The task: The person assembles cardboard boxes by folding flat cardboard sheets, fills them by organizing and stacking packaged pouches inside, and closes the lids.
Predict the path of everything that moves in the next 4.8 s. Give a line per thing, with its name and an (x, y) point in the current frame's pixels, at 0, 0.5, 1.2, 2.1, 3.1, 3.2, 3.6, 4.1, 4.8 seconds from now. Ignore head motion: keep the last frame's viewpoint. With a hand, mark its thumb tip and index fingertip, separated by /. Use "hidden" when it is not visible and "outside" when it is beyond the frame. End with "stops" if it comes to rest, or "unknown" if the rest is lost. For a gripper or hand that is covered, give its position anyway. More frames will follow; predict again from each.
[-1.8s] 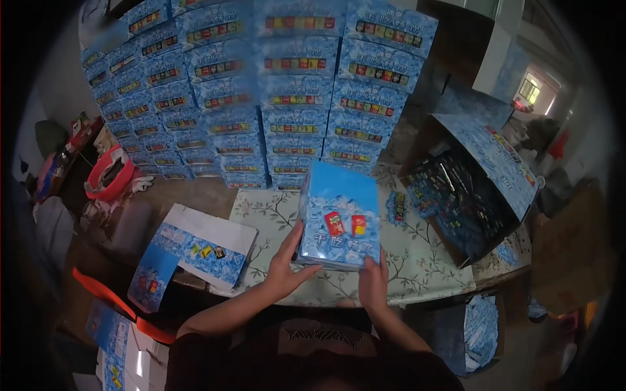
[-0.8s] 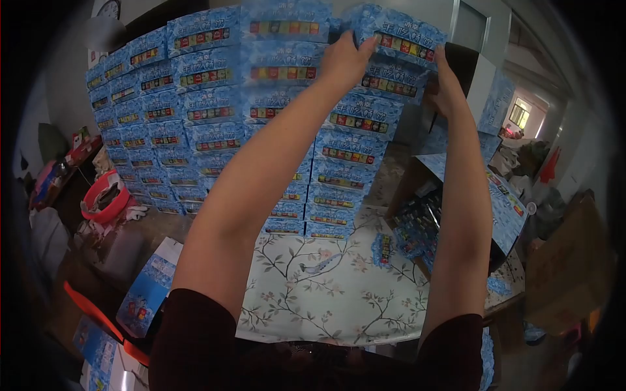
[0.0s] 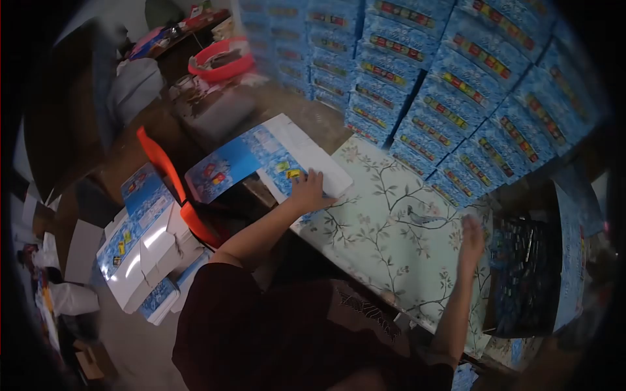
blue and white folding carton: (271, 159) (277, 168) (286, 169) (422, 185) (463, 228) (436, 231) (421, 228) (436, 236) (412, 231)
left hand: (332, 202)/(322, 172) (269, 138)/(254, 129) (253, 132)/(243, 130) (401, 127)/(394, 124) (399, 195)/(412, 155) (409, 209)/(420, 180) (416, 252)/(411, 250) (435, 194)/(445, 188) (397, 200)/(391, 185)
right hand: (467, 223)/(467, 217) (328, 216)/(328, 197) (328, 223)/(330, 203) (415, 214)/(411, 211) (444, 287)/(453, 277) (437, 278)/(442, 266) (432, 280)/(463, 276) (421, 263)/(429, 252) (416, 242)/(425, 220)

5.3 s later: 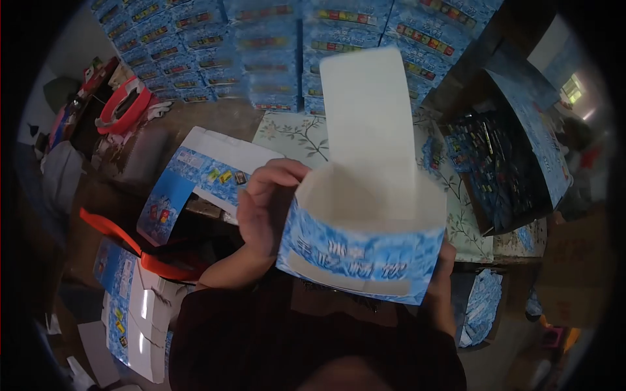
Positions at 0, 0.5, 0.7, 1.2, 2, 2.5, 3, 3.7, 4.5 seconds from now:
blue and white folding carton: (364, 210) (359, 144) (369, 156) (358, 148) (342, 142) (332, 131) (331, 120) stops
single blue pouch: (431, 153) (431, 153) (431, 153) (431, 153) (436, 146) (411, 174) stops
bunch of blue pouches: hidden hidden hidden hidden hidden hidden hidden (515, 189) (409, 191)
left hand: (233, 193)/(291, 185) (267, 127)/(260, 125) (248, 131)/(244, 125) (354, 197)/(355, 193) (346, 199)/(343, 194) (376, 185)/(384, 169) (373, 209)/(383, 202) (361, 199)/(368, 186) (398, 191)/(386, 156)
right hand: (401, 255)/(414, 238) (389, 208)/(386, 196) (386, 202)/(386, 189) (388, 206)/(387, 194) (428, 157)/(433, 153) (491, 208)/(489, 205) (499, 202)/(513, 199) (510, 198)/(510, 199) (426, 203)/(431, 189)

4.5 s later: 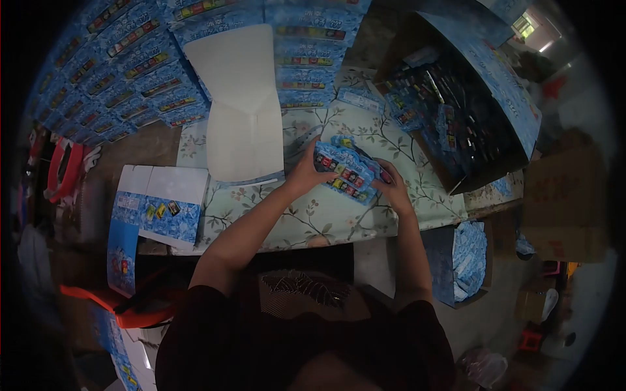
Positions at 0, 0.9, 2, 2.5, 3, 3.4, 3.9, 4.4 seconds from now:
bunch of blue pouches: (349, 171) (353, 190) (350, 188) (349, 199) (352, 191) stops
single blue pouch: (358, 99) (358, 99) (358, 99) (358, 99) (358, 99) (351, 96) (358, 150) (350, 152)
left hand: (336, 175)/(315, 138) (337, 199)/(332, 152) (335, 201)/(331, 156) (335, 210)/(343, 172) (338, 205)/(343, 158) (337, 206)/(344, 160) (333, 205)/(343, 162) (332, 207)/(341, 163)
right hand: (372, 179)/(375, 161) (374, 182)/(367, 181) (376, 180)/(369, 179) (325, 147)/(336, 138) (377, 195)/(373, 194) (354, 97)/(360, 91) (379, 151)/(392, 137) (356, 163)/(364, 147)

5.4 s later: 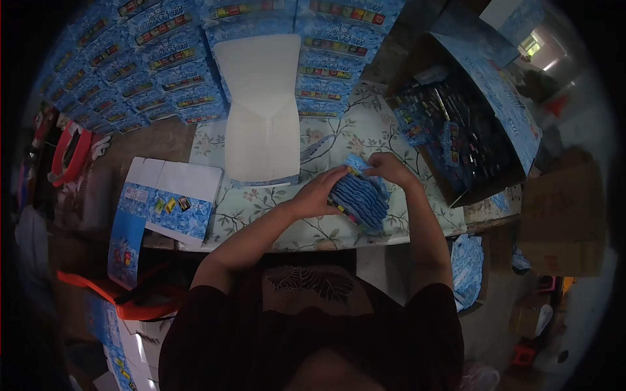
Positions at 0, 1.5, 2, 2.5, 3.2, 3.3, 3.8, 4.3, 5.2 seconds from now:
bunch of blue pouches: (359, 199) (258, 163) (269, 166) stops
left hand: (339, 213)/(345, 169) (228, 161)/(225, 152) (223, 159)/(225, 151) (229, 167)/(237, 153) (180, 185)/(163, 179) (158, 176)/(144, 175) (135, 188)/(126, 188) (188, 173)/(181, 159) (339, 223)/(345, 216)
right hand: (364, 172)/(370, 170) (271, 184)/(271, 147) (235, 148)/(249, 146) (259, 148)/(265, 138) (362, 182)/(363, 172) (362, 182)/(363, 172) (361, 184)/(362, 173) (445, 146)/(460, 141) (490, 147)/(485, 144)

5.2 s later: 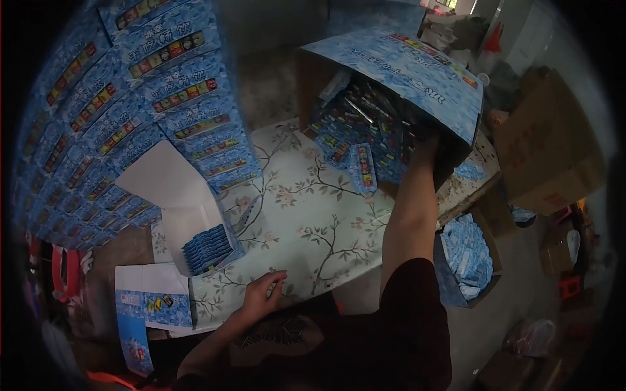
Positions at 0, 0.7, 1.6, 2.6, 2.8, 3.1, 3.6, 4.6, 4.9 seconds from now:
bunch of blue pouches: hidden hidden (418, 148) (312, 232) (312, 236) (307, 236) (305, 237) (276, 263) (281, 271)
left hand: (280, 283)/(283, 275) (281, 285)/(284, 276) (280, 281)/(283, 272) (303, 237)/(289, 218) (303, 241)/(291, 223) (298, 246)/(286, 226) (296, 252)/(286, 232) (275, 280)/(251, 241) (274, 288)/(264, 251)
right hand: (433, 125)/(426, 124) (430, 130)/(423, 128) (421, 153)/(418, 147) (355, 230)/(357, 231) (356, 227)/(360, 212) (335, 209)/(334, 188) (351, 191)/(358, 182) (286, 268)/(288, 247) (301, 234)/(310, 219)

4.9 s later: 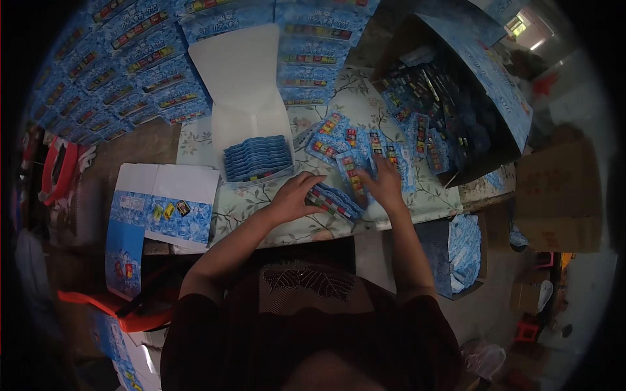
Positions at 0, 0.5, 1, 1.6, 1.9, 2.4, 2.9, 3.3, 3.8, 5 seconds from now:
bunch of blue pouches: (335, 200) (340, 199) (339, 198) (344, 194) (341, 199) (344, 199) (337, 196) (332, 193) (333, 134) (250, 126)
left hand: (321, 216)/(323, 175) (324, 213)/(326, 180) (324, 209)/(328, 179) (326, 206)/(333, 179) (323, 211)/(332, 183) (320, 215)/(337, 173) unknown
right hand: (363, 170)/(374, 159) (341, 143)/(347, 135) (321, 131)/(333, 118) (366, 158)/(375, 145) (349, 156)/(356, 146) (399, 159)/(412, 162) (399, 147)/(403, 145) (340, 207)/(347, 186) (330, 161)/(345, 131) (322, 112)/(329, 101)

